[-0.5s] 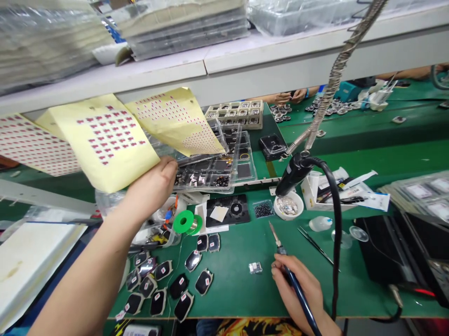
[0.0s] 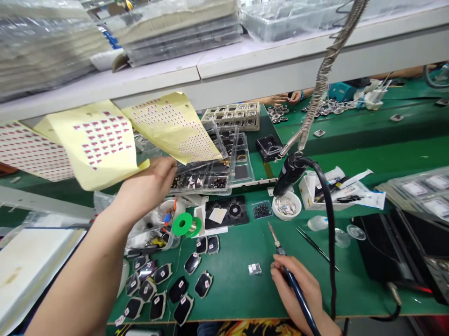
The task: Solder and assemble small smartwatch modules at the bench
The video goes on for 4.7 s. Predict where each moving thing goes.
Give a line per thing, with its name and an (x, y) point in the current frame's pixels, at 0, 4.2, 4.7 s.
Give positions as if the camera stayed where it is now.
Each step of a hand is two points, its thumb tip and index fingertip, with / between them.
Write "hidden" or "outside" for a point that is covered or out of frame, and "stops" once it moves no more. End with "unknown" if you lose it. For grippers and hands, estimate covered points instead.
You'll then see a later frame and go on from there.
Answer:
clear plastic compartment box: (200, 161) hidden (220, 156)

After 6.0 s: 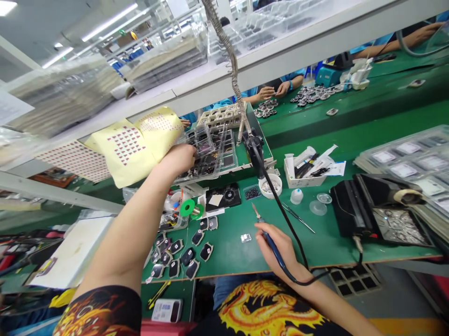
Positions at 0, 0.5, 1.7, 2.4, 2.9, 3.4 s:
blue-handled soldering iron: (270, 243) (271, 244) (269, 242) (272, 242) (355, 318) outside
left hand: (194, 159)/(194, 160) (203, 166)/(203, 168) (203, 177)/(200, 174) (168, 188)/(165, 186) unknown
right hand: (261, 234)/(256, 227) (261, 234)/(255, 228) (261, 234)/(255, 227) (261, 234)/(256, 226) (323, 296)/(310, 282) outside

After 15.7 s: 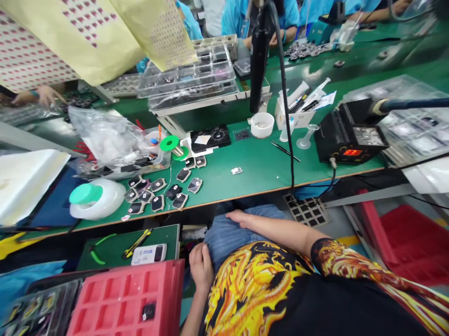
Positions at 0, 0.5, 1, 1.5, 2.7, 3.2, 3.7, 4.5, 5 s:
black tweezers: (285, 151) (285, 151) (285, 151) (285, 151) (285, 151) hidden hidden (44, 83) (25, 54)
left hand: (204, 250)/(210, 243) (235, 219)/(229, 210) (231, 210)/(228, 207) (247, 220)/(243, 215) unknown
right hand: (223, 215)/(226, 217) (236, 216)/(236, 217) unknown

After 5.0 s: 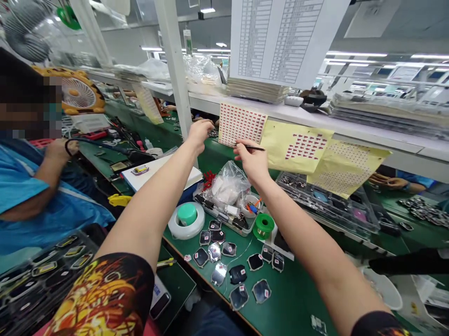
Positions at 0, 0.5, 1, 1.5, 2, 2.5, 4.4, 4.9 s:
black tweezers: (250, 147) (241, 131) (239, 129) (237, 128) (237, 129) (237, 129) (356, 318) hidden
left hand: (218, 128)/(214, 122) (227, 128)/(221, 123) (224, 129)/(220, 125) (223, 128)/(219, 124) (224, 128)/(220, 125) (223, 127)/(219, 123) outside/(319, 331) (323, 334)/(318, 312)
right hand: (237, 142)/(236, 142) (229, 119)/(229, 126) (229, 123)/(228, 125) (226, 121)/(226, 123) (226, 122)/(225, 124) (227, 124)/(226, 123) (334, 304)/(339, 317) unknown

